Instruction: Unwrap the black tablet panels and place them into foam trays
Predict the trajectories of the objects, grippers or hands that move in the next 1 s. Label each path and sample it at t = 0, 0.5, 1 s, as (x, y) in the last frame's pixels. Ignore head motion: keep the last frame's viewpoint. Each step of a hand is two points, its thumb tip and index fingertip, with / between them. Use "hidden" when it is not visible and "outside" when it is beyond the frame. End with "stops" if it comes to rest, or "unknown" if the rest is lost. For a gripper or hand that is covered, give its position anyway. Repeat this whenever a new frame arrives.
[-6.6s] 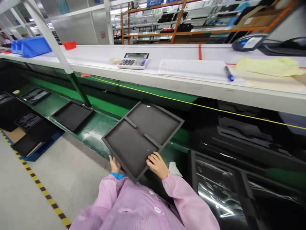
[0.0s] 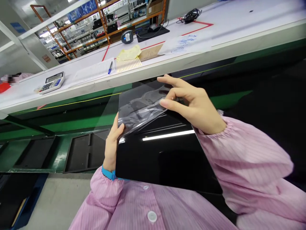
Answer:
black tablet panel: (163, 139) (163, 135) (168, 134)
left hand: (125, 120)/(121, 108) (119, 118)/(122, 107) (114, 116)/(123, 106)
right hand: (161, 102)/(169, 108) (162, 100)/(171, 109) (168, 96)/(172, 107)

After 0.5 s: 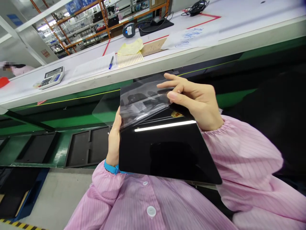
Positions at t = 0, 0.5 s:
right hand: (165, 94)/(174, 103) (171, 90)/(175, 101)

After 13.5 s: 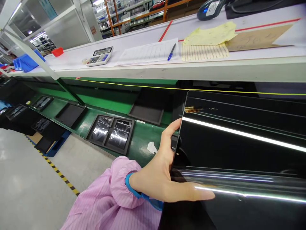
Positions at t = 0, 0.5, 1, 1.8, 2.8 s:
black tablet panel: (239, 163) (208, 169) (196, 169) (229, 154) (122, 125)
left hand: (251, 218)/(180, 116) (171, 161)/(159, 114) (165, 145)/(154, 112) (169, 122)/(164, 103) (131, 128)/(127, 119)

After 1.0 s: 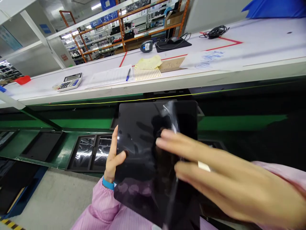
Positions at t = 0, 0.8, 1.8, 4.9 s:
black tablet panel: (157, 161) (172, 142) (103, 142) (107, 152)
black tablet panel: hidden hidden (165, 169) (183, 172)
left hand: (126, 148)/(117, 124) (132, 129)/(126, 115) (112, 142)/(107, 134) (146, 161)/(139, 136)
right hand: (184, 164)/(179, 170) (174, 115)/(178, 121) (155, 144)/(160, 146) (191, 199)/(181, 185)

